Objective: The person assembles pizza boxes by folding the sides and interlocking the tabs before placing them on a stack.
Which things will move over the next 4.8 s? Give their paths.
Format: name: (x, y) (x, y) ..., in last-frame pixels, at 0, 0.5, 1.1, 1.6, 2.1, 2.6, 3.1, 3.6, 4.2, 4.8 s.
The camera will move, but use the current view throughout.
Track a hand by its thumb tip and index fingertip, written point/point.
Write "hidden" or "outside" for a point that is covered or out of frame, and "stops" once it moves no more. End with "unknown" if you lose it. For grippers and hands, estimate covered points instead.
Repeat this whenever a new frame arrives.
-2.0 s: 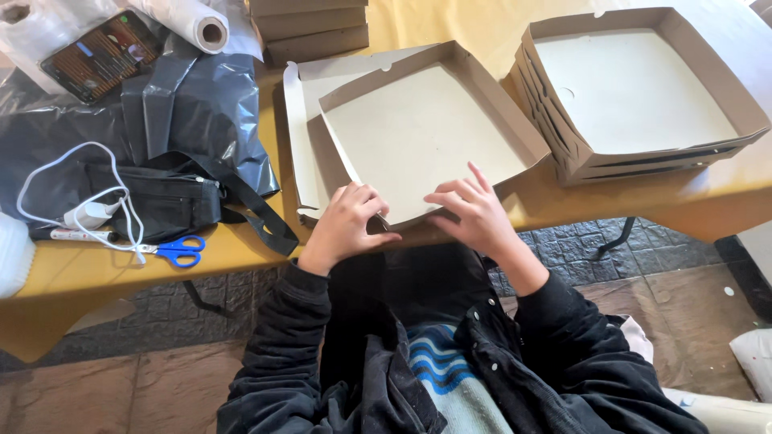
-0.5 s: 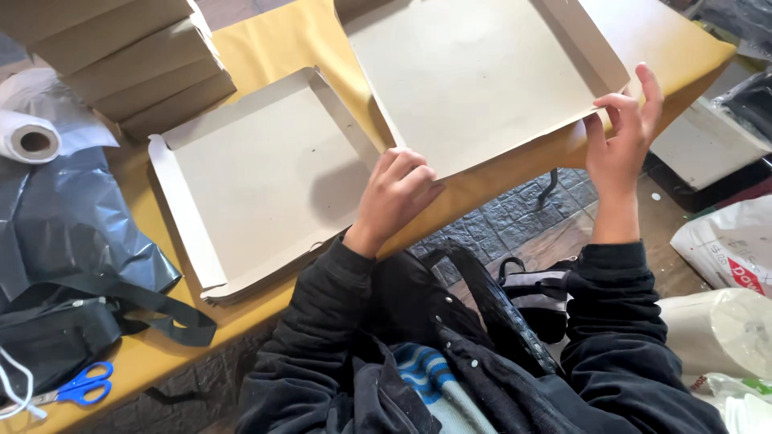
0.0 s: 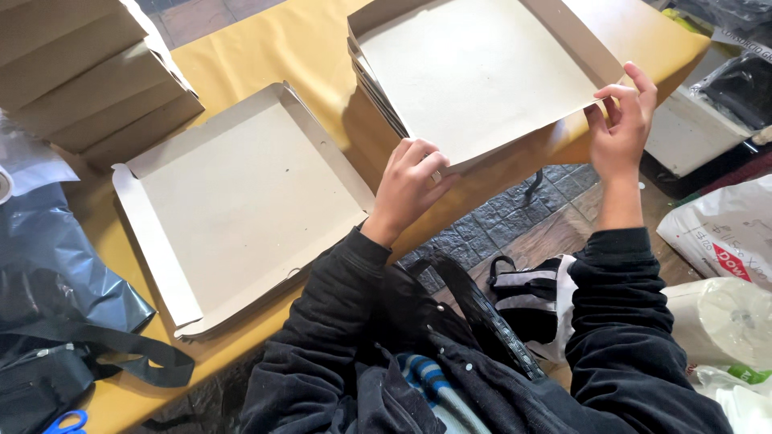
brown cardboard pizza box tray: (241, 207) (241, 207) (241, 207) (241, 207) (251, 203) (258, 197) (255, 195) (257, 196) (258, 194) (257, 187)
left hand: (457, 173)/(442, 169) (464, 163)/(453, 154) (461, 154)/(456, 136) (436, 182)/(440, 149) (365, 247)/(359, 226) (305, 275)/(299, 265) (276, 270)/(284, 260) (286, 276)/(282, 269) (281, 265)/(282, 257) (263, 269)/(269, 259)
right hand: (591, 101)/(595, 97) (590, 86)/(590, 77) (584, 71)/(581, 53) (580, 80)/(605, 42) (468, 129)/(472, 105) (386, 205)/(376, 193) (388, 209)/(379, 196) (389, 210)/(380, 197) (373, 217)/(366, 206) (394, 196)/(376, 183)

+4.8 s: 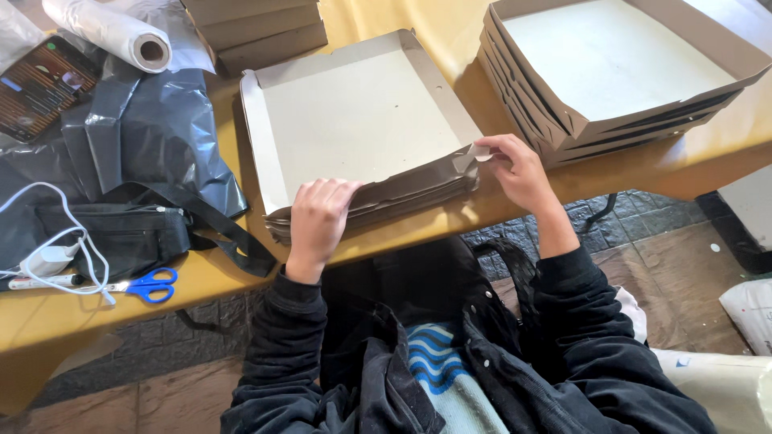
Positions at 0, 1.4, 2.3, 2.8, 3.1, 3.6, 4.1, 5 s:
brown cardboard pizza box tray: (359, 121) (358, 129) (359, 131) (355, 131) (353, 129) (369, 140) (379, 129) (381, 127)
left hand: (352, 193)/(360, 185) (374, 204)/(379, 197) (330, 232)/(342, 210) (305, 224)/(312, 220) (304, 237)/(313, 233) (378, 255)/(379, 246) (399, 228)/(399, 218) (392, 231)/(403, 215)
right hand: (488, 161)/(477, 143) (479, 148)/(486, 138) (469, 155)/(472, 141) (473, 157)/(468, 153) (478, 156)/(474, 153) (499, 146)/(498, 130) (419, 226)/(412, 217) (401, 224)/(404, 217)

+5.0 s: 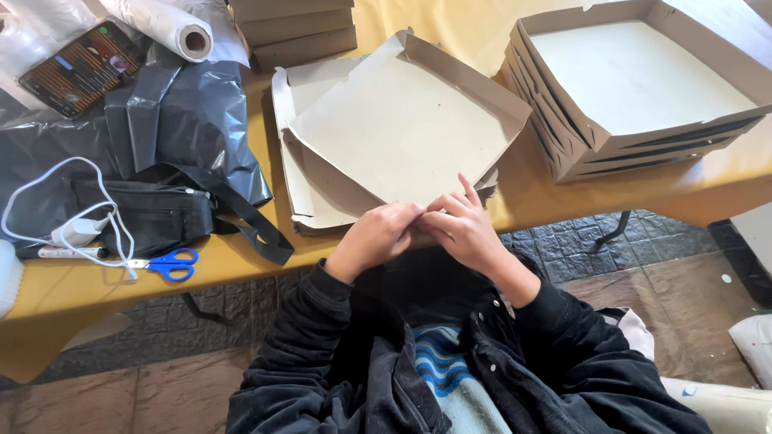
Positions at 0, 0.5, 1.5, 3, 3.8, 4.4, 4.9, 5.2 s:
brown cardboard pizza box tray: (408, 130) (409, 131) (421, 135) (413, 134) (424, 138) stops
left hand: (410, 231)/(421, 217) (393, 210)/(396, 198) (335, 204)/(339, 208) (409, 239)/(432, 210) (334, 198)/(338, 198) (397, 242)/(399, 236) (399, 241)/(409, 218) (397, 238)/(409, 228)
right hand: (420, 225)/(423, 219) (426, 225)/(431, 212) (508, 203)/(508, 192) (415, 236)/(412, 226) (483, 216)/(483, 209) (478, 193)/(476, 186) (423, 233)/(418, 225) (413, 242)/(405, 235)

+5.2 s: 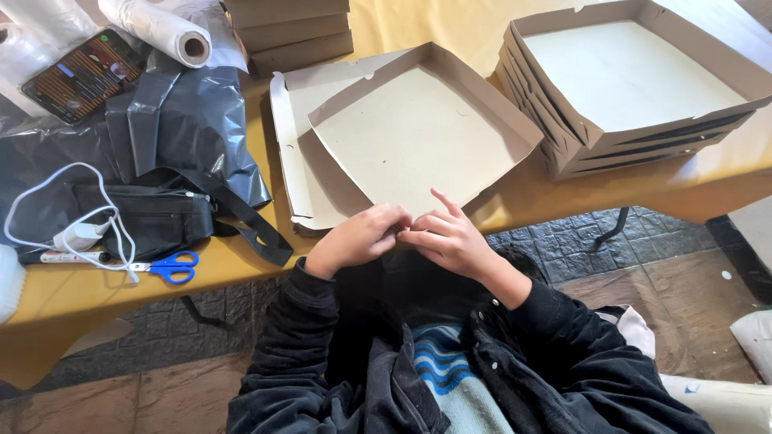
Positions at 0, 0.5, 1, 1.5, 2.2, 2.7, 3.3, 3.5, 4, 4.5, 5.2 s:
brown cardboard pizza box tray: (422, 139) (423, 136) (423, 136) (425, 134) (415, 124) (391, 112) (504, 74) (568, 54) (643, 41) (633, 55) (630, 66)
left hand: (394, 238)/(406, 229) (401, 244)/(411, 217) (392, 237)/(403, 210) (409, 249)/(416, 211) (401, 227)/(399, 212) (382, 229)/(381, 220) (478, 201)/(479, 197) (547, 170)/(544, 166) (604, 124)/(617, 116) (609, 127)/(615, 112) (591, 144)/(597, 126)
right hand: (410, 242)/(402, 236) (407, 232)/(402, 224) (410, 238)/(402, 232) (413, 228)/(408, 221) (442, 200)/(444, 177) (520, 157)/(533, 124) (670, 109)/(674, 97) (729, 96)/(733, 85) outside outside/(771, 81) (771, 85)/(769, 82)

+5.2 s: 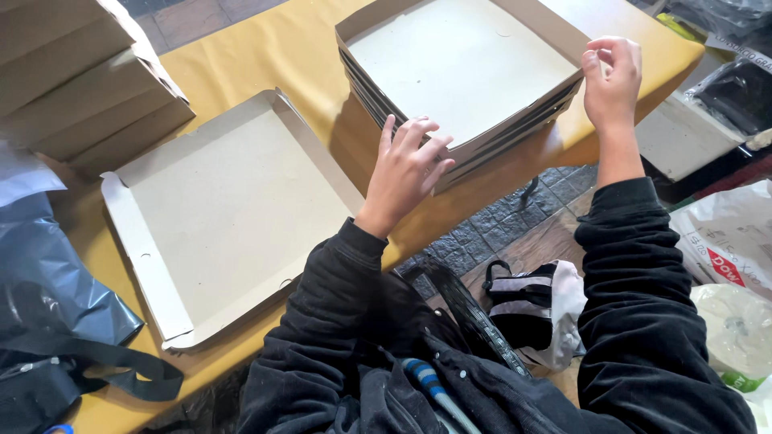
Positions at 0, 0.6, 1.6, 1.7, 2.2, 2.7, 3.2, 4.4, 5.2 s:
left hand: (450, 161)/(449, 142) (376, 224)/(375, 202) (292, 283)/(291, 269) (289, 283)/(289, 270) (280, 279)/(277, 265) (261, 279)/(261, 273) (259, 288)/(255, 282) (265, 288)/(261, 285) (277, 284)/(276, 278)
right hand: (592, 52)/(589, 48) (525, 76)/(526, 73) (374, 223)/(369, 208) (374, 223)/(369, 209) (375, 210)/(366, 206) (368, 209)/(361, 202) (356, 214)/(363, 211) (349, 229)/(353, 211) (354, 223)/(352, 211)

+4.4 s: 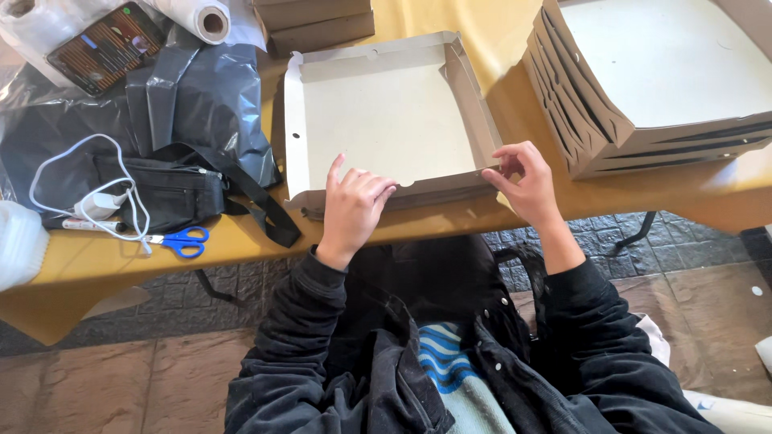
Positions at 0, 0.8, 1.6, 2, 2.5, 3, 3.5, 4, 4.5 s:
brown cardboard pizza box tray: (388, 121) (390, 121) (397, 125) (398, 130) (404, 129) (404, 128) (406, 125) (411, 130) (428, 133)
left hand: (396, 188)/(392, 185) (400, 193)/(400, 188) (332, 211)/(340, 213) (398, 233)/(401, 229) (417, 234)/(425, 210) (420, 239)/(426, 213) (420, 239)/(431, 201) (397, 220)/(400, 208) (345, 207)/(347, 205)
right hand: (485, 170)/(497, 154) (492, 167)/(495, 156) (515, 152)/(514, 150) (506, 161)/(516, 133) (441, 229)/(429, 219) (423, 235)/(418, 230) (423, 225)/(417, 218) (419, 234)/(425, 221) (505, 207)/(508, 199)

